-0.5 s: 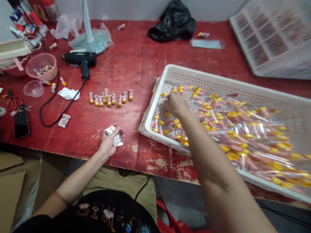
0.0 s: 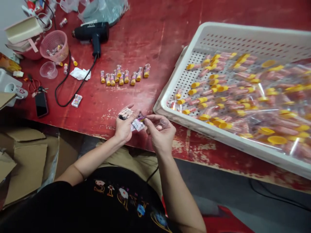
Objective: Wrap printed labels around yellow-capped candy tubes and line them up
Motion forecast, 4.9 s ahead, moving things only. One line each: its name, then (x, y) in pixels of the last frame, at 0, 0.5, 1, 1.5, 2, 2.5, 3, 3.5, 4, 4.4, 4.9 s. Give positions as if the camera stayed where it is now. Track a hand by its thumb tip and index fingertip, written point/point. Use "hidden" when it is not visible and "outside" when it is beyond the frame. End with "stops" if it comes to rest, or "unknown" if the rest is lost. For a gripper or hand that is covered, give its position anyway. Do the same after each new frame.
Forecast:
stack of printed labels: (128, 117) (130, 121) (130, 121) (135, 134) (128, 131) (119, 117) (120, 115) (130, 117) (147, 119) (147, 127) (145, 130)
yellow-capped candy tube: (160, 126) (162, 130) (157, 141) (146, 132) (137, 127) (143, 79) (145, 72) stops
yellow-capped candy tube: (193, 66) (193, 66) (193, 66) (193, 66) (193, 66) (193, 66) (192, 69) (161, 122) (188, 129) (224, 162) (199, 160)
left hand: (143, 110)/(134, 104) (143, 114)/(134, 110) (145, 116)/(137, 112) (145, 124)/(142, 118) (142, 126)/(135, 116) (121, 108)/(120, 106) (125, 105)/(123, 105) (142, 109)/(133, 106) (170, 113)/(154, 111) (173, 124)/(157, 118) (165, 128)/(154, 121)
right hand: (144, 118)/(147, 118) (148, 121)/(149, 120) (149, 139)/(151, 131) (154, 143)/(153, 131) (144, 135)/(143, 131) (147, 79)/(142, 77) (190, 62)/(195, 62) (142, 117)/(146, 118) (188, 121)/(181, 120) (231, 162)/(256, 157) (200, 164)/(219, 162)

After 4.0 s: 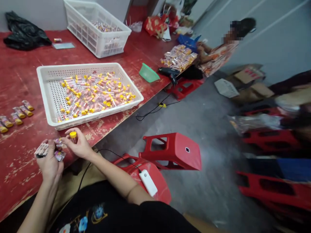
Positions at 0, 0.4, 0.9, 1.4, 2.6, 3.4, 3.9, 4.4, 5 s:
stack of printed labels: (47, 151) (52, 156) (50, 160) (48, 164) (50, 166) (26, 163) (26, 166) (32, 150) (36, 156)
yellow-capped candy tube: (73, 137) (86, 142) (82, 150) (87, 156) (64, 162) (26, 135) (17, 122) stops
yellow-capped candy tube: hidden hidden hidden hidden hidden hidden hidden (50, 141) (62, 141)
left hand: (57, 136)/(51, 140) (58, 143)/(58, 143) (55, 149)/(55, 147) (55, 153)/(54, 151) (58, 158)/(57, 150) (18, 151)/(25, 150) (25, 159)/(22, 157) (37, 139)/(33, 139) (44, 143)/(37, 143)
right hand: (68, 133)/(69, 134) (87, 141)/(90, 132) (84, 152)/(88, 143) (81, 154)/(81, 150) (75, 166)/(67, 159) (33, 134)/(32, 133) unknown

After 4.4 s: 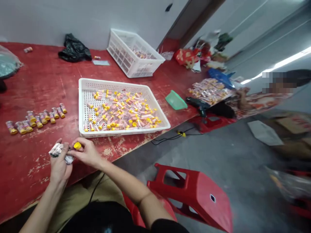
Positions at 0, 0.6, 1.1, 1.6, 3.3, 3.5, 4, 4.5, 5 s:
stack of printed labels: (59, 152) (64, 160) (70, 169) (70, 166) (70, 172) (69, 173) (73, 175) (69, 174) (69, 175)
yellow-capped candy tube: (77, 147) (90, 152) (106, 163) (103, 161) (105, 170) (104, 168) (99, 177) (99, 179) (101, 176)
left hand: (68, 143)/(61, 140) (75, 150)/(66, 146) (76, 151)/(73, 157) (77, 158)/(71, 156) (79, 163)/(73, 157) (80, 165)/(72, 158) (81, 166)/(77, 158) (78, 163)/(73, 160) (79, 166)/(73, 161)
right hand: (66, 150)/(72, 144) (76, 157)/(80, 151) (107, 162)/(110, 151) (102, 164)/(107, 157) (112, 173)/(109, 162) (111, 171)/(109, 161) (106, 183)/(105, 178) (106, 183)/(106, 177) (108, 179)/(106, 173)

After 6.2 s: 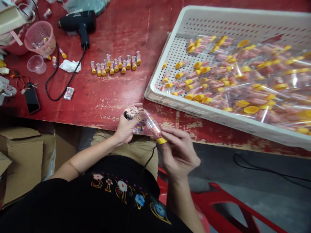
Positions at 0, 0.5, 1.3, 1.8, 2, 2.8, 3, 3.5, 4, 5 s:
stack of printed labels: (132, 116) (127, 115) (109, 87) (109, 101) (117, 98) (138, 100) (140, 101) (142, 109) (135, 115) (128, 117)
yellow-capped candy tube: (155, 129) (139, 112) (117, 66) hidden hidden hidden hidden hidden hidden hidden
yellow-capped candy tube: hidden (179, 65) (179, 65) (178, 64) (174, 64) (165, 105) (170, 107) (183, 111) (177, 120) (143, 111)
left hand: (148, 111)/(142, 106) (143, 111)/(134, 99) (110, 74)/(109, 75) (113, 94)/(111, 89) (125, 90)/(121, 85) (158, 95)/(143, 89) (159, 94)/(145, 88) (162, 102)/(148, 98) (153, 105)/(144, 107) (147, 111)/(138, 101)
right hand: (160, 140)/(165, 130) (144, 119)/(146, 115) (121, 70)/(119, 68) (175, 53)/(184, 52) (160, 74)/(165, 71) (157, 98)/(155, 100) (162, 99)/(159, 103) (168, 106)/(163, 107) (175, 125)/(188, 115) (145, 120)/(149, 111)

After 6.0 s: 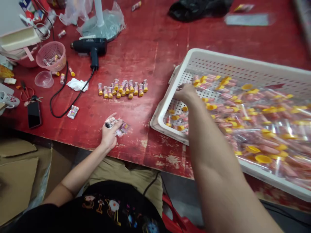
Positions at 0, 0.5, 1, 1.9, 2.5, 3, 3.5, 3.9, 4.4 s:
stack of printed labels: (116, 126) (125, 130) (130, 138) (149, 159) (126, 138) (100, 129) (122, 123) (122, 134) (130, 143)
yellow-capped candy tube: (180, 90) (159, 139) (167, 165) (168, 162) (135, 133) (124, 85) hidden hidden hidden
yellow-capped candy tube: hidden hidden hidden hidden hidden hidden (203, 84) (160, 141) (182, 163)
left hand: (123, 120)/(116, 113) (142, 126)/(130, 117) (147, 134)/(138, 126) (175, 167)/(159, 143) (137, 133)/(132, 124) (106, 123)/(101, 118) (134, 119)/(124, 111) (138, 130)/(127, 123) (148, 140)/(138, 132)
right hand: (176, 90)/(175, 87) (142, 132)/(145, 127) (159, 165)/(167, 155) (172, 175)/(180, 166) (142, 137)/(143, 134) (130, 81)/(125, 74) (192, 88)/(198, 88) (148, 135)/(148, 132) (180, 165)/(197, 151)

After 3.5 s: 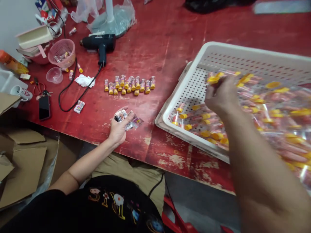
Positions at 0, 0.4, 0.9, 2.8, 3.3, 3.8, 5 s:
stack of printed labels: (124, 118) (124, 128) (130, 138) (121, 122) (125, 124) (120, 137) (125, 136)
yellow-capped candy tube: (215, 81) (161, 137) (180, 157) hidden hidden hidden hidden
yellow-capped candy tube: hidden hidden hidden (207, 79) (159, 138) (156, 150) (153, 157)
left hand: (137, 114)/(128, 107) (138, 124)/(129, 118) (148, 135)/(140, 127) (127, 116)/(122, 112) (135, 120)/(129, 115) (135, 132)/(128, 125) (136, 129)/(129, 125)
right hand: (202, 86)/(209, 85) (148, 130)/(149, 127) (178, 158)/(195, 146) (201, 77)/(215, 76) (168, 138)/(162, 141) (152, 138)/(154, 141) (156, 160)/(161, 153)

